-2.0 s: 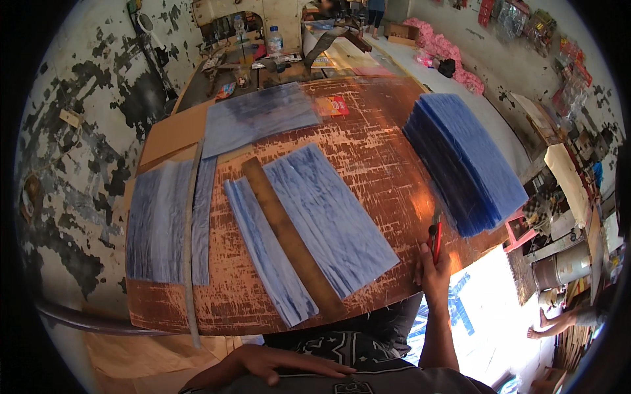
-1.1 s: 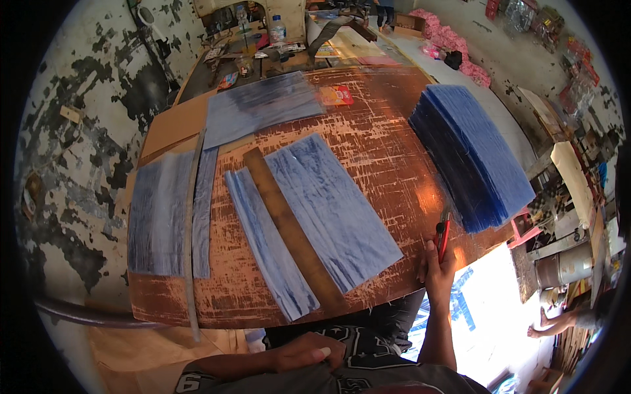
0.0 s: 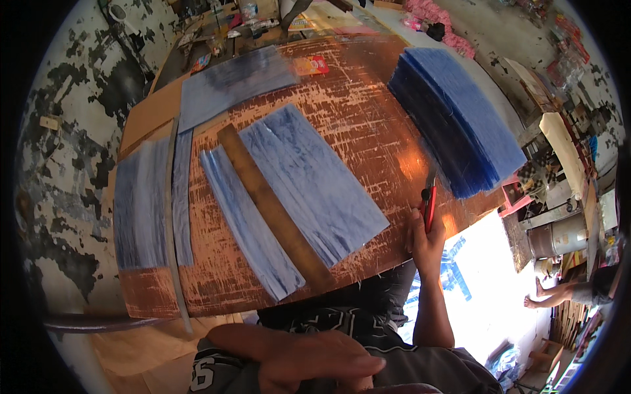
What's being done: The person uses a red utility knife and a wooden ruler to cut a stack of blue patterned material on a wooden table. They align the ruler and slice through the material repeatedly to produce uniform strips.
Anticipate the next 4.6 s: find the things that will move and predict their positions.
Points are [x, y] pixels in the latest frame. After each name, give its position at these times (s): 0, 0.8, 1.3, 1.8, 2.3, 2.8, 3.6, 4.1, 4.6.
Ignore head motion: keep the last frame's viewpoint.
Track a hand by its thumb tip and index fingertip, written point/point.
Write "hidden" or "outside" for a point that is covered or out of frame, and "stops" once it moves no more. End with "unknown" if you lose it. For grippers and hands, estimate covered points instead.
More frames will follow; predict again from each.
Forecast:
red utility knife: [430, 204] [432, 204] [431, 205] [428, 205] [431, 204] [432, 203] [396, 210] [396, 214] [321, 159]
left hand: outside outside outside outside outside/[389, 391] [331, 353]/[349, 340] [261, 215]/[271, 190] [259, 219]/[271, 198] [260, 218]/[270, 197]
right hand: [417, 213]/[415, 207] [417, 210]/[416, 207] [415, 212]/[414, 209] [414, 214]/[414, 207] [415, 212]/[414, 207] [422, 208]/[414, 205] [375, 259]/[396, 185] [356, 249]/[389, 206] [304, 159]/[302, 138]

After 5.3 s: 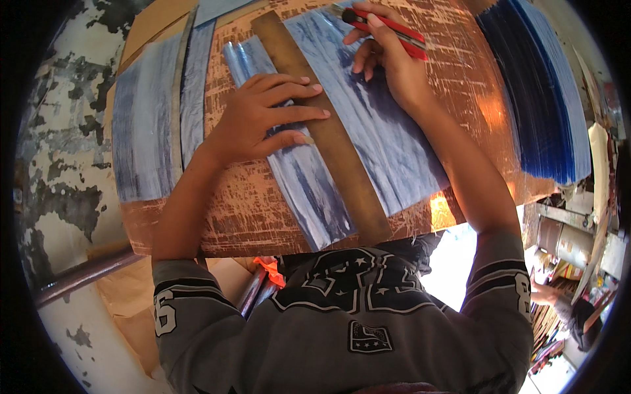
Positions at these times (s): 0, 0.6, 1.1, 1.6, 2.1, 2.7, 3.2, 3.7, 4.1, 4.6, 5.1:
red utility knife: [386, 31] [385, 31] [383, 31] [373, 37] [347, 59] [342, 68] [343, 68] [343, 67] [346, 66] stops
left hand: [309, 145]/[322, 112] [309, 143]/[325, 113] [306, 143]/[320, 114] [310, 144]/[324, 116] [310, 140]/[324, 112] [307, 137]/[323, 111] [305, 135]/[322, 114] [304, 128]/[320, 110] [304, 129]/[319, 110] [299, 125]/[310, 106] [301, 128]/[315, 103]
right hand: [373, 18]/[355, 11] [371, 14]/[355, 16] [369, 17]/[354, 13] [354, 25]/[338, 15] [324, 63]/[315, 42] [319, 76]/[306, 55] [319, 75]/[308, 53] [319, 75]/[307, 51] [321, 73]/[310, 49] [326, 67]/[316, 43] [330, 66]/[318, 43]

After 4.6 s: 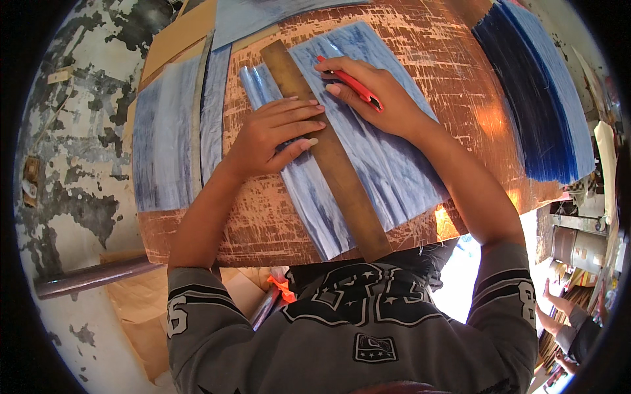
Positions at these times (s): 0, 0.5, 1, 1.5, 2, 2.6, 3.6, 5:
left hand: [309, 144]/[319, 126] [311, 146]/[324, 123] [313, 143]/[325, 116] stops
right hand: [332, 90]/[322, 68] [335, 89]/[324, 67] [333, 87]/[322, 65] [331, 89]/[323, 67] [332, 88]/[322, 64] [332, 85]/[322, 62] [334, 85]/[323, 63] [335, 78]/[332, 56]

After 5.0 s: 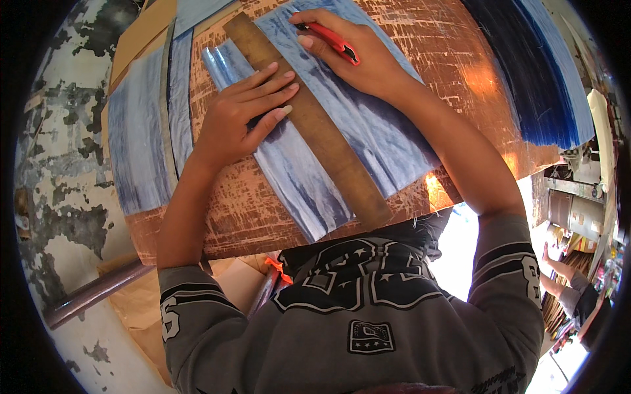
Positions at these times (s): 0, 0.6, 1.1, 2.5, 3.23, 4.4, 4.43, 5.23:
right hand: [301, 44]/[297, 21] [301, 43]/[297, 21] [302, 43]/[297, 21] [302, 43]/[298, 23] [309, 47]/[303, 24] [313, 38]/[306, 21] stops

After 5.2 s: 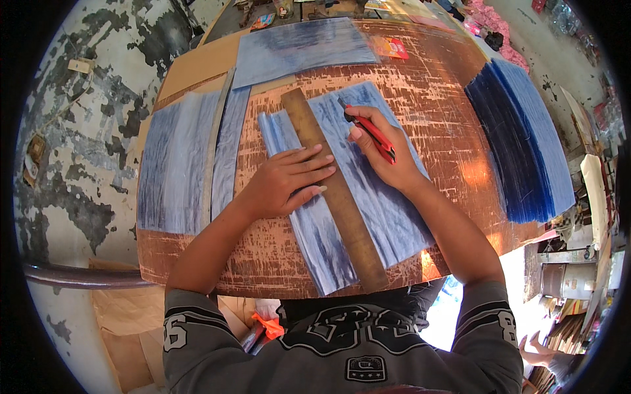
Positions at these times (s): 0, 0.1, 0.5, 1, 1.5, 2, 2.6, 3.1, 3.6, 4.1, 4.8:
red utility knife: [371, 133] [371, 133] [371, 134] [371, 133] [373, 124] [343, 104] [339, 107] [337, 113] [353, 144] [368, 171] [372, 183]
right hand: [353, 131]/[352, 113] [353, 131]/[352, 113] [353, 131]/[351, 114] [352, 130]/[350, 114] [360, 118]/[356, 112] [329, 100]/[328, 97] [327, 103]/[326, 97] [329, 112]/[327, 104] [343, 141]/[340, 131] [358, 171]/[354, 158] [361, 183]/[359, 169]

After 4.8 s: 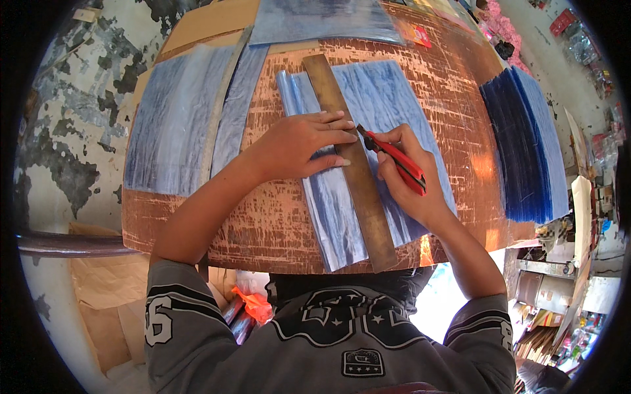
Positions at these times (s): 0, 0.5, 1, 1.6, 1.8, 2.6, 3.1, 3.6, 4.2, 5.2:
red utility knife: [393, 159] [403, 196] [410, 216] [448, 204] [447, 205] [446, 206] [428, 208] [403, 193] [404, 206] [414, 259]
right hand: [382, 157]/[382, 142] [393, 191]/[394, 176] [400, 211]/[400, 195] [445, 198]/[449, 178] [445, 198]/[447, 180] [445, 198]/[445, 179] [424, 198]/[424, 183] [392, 185]/[393, 168] [394, 199]/[394, 181] [404, 255]/[408, 241]

